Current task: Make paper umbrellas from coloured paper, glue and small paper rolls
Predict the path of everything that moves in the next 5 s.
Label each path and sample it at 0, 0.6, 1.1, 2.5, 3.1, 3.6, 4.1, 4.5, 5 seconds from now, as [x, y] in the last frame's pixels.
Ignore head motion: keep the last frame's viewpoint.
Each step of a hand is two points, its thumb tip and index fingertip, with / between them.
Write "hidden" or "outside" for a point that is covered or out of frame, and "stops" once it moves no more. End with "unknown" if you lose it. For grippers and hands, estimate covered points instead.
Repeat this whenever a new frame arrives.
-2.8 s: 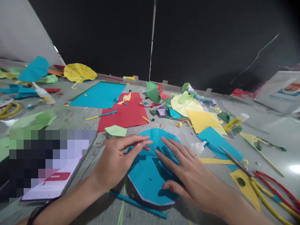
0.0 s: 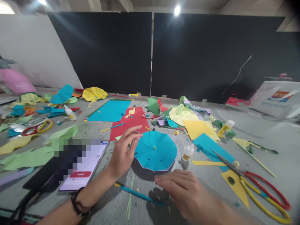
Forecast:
blue pleated paper umbrella canopy: [155, 151] [155, 151] [155, 151] [155, 151] [157, 163] [158, 181] [154, 158] [155, 146] [155, 146]
small yellow paper roll: [131, 150] [131, 150] [131, 150] [131, 150] [131, 150] [131, 150] [146, 154] [170, 160] [174, 170]
left hand: [138, 137]/[144, 136] [151, 158]/[150, 167] [158, 182]/[153, 189] [159, 173]/[164, 169] [157, 183]/[161, 190] [159, 205]/[162, 214] [155, 184]/[155, 181] [165, 171]/[167, 166] [176, 172]/[174, 172]
right hand: [173, 187]/[156, 184] [168, 184]/[163, 183] [162, 197]/[158, 190] [175, 188]/[171, 190] [190, 193]/[183, 188] [145, 143]/[147, 145] [125, 145]/[124, 141] [176, 165]/[177, 156] [181, 174]/[176, 168]

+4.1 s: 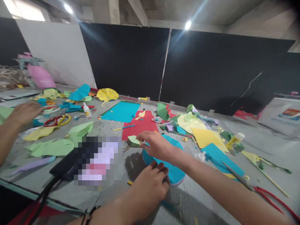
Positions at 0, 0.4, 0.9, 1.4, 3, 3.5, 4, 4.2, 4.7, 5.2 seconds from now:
blue pleated paper umbrella canopy: [165, 162] [168, 148] stops
small yellow paper roll: [161, 156] [188, 163] [189, 173] [185, 172] [181, 173] [181, 178] [181, 153] [178, 148] [178, 157] [170, 152]
scissors with red and yellow handles: [253, 189] [253, 189] [253, 189] [253, 189] hidden [251, 177] [234, 162] [225, 154] [211, 172] [199, 178]
left hand: [165, 187]/[165, 184] [184, 173]/[184, 169] [193, 175]/[189, 176] [186, 176]/[184, 177] [187, 179]/[181, 178] [183, 182]/[184, 182] [187, 155]/[180, 156] [181, 148]/[180, 148] [176, 160]/[182, 158] [169, 153]/[173, 151]
right hand: [140, 146]/[138, 142] [193, 169]/[198, 159] [195, 179]/[194, 172] [190, 180]/[187, 182] unknown

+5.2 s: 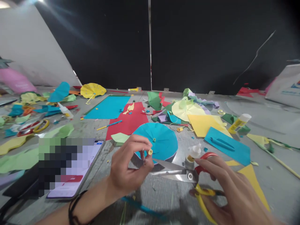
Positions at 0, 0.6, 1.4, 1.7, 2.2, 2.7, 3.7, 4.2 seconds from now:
small yellow paper roll: [150, 152] [154, 151] [156, 150] [156, 150] [157, 151] [157, 152] [155, 183] [147, 159]
scissors with red and yellow handles: [193, 177] [196, 174] [196, 167] [195, 166] [194, 165] [197, 165] [200, 182] [204, 171]
left hand: [149, 154]/[152, 151] [152, 150]/[159, 152] [151, 149]/[159, 151] [152, 149]/[159, 151] [153, 151]/[163, 153] [157, 153]/[162, 150] [149, 197]/[163, 176] [145, 170]/[152, 154]
right hand: [202, 183]/[195, 163] [208, 178]/[200, 160] [208, 173]/[199, 156] [207, 172]/[198, 156] [211, 170]/[199, 156] [208, 168]/[201, 154] [210, 181]/[200, 163] [211, 172]/[208, 157]

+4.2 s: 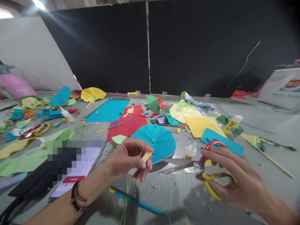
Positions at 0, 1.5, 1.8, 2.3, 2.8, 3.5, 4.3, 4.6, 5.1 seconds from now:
small yellow paper roll: [147, 156] [158, 153] [159, 157] [149, 145] [154, 152] [154, 151] [154, 153] [154, 154] [155, 156]
scissors with red and yellow handles: [199, 167] [191, 162] [191, 164] [193, 160] [193, 163] stops
left hand: [145, 166]/[151, 152] [159, 156]/[156, 154] [161, 160]/[158, 157] [153, 146]/[154, 145] [152, 151]/[161, 150] [152, 150]/[158, 151] [152, 152]/[159, 154] [152, 154]/[158, 157] [155, 155]/[160, 158]
right hand: [206, 168]/[202, 154] [202, 167]/[194, 151] [201, 168]/[193, 152] [202, 164]/[197, 149] [202, 166]/[197, 152] [202, 167]/[195, 152] stops

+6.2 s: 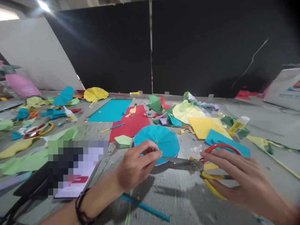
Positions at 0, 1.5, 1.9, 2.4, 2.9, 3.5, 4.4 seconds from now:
scissors with red and yellow handles: [197, 166] [197, 166] [195, 167] [197, 168] [202, 169] [199, 168] [197, 172]
right hand: [211, 166]/[202, 155] [210, 168]/[202, 156] [209, 169]/[199, 156] [221, 172]/[200, 161] [218, 171]/[207, 161] [217, 170]/[203, 160] [216, 176]/[203, 168]

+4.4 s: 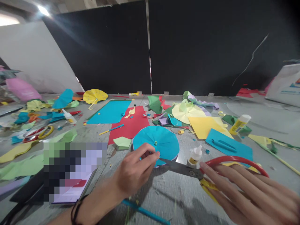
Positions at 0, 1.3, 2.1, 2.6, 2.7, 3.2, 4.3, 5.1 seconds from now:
left hand: [155, 157]/[162, 158] [154, 155]/[160, 156] [155, 156]/[162, 158] [155, 157]/[163, 158] [155, 157]/[163, 158] [155, 158]/[163, 158] [154, 161]/[161, 164] [156, 161]/[161, 165]
right hand: [217, 178]/[202, 170] [215, 173]/[204, 162] [216, 172]/[202, 163] [220, 174]/[200, 165] [219, 175]/[200, 165] [219, 180]/[204, 172] [217, 178]/[202, 163] [217, 178]/[204, 162]

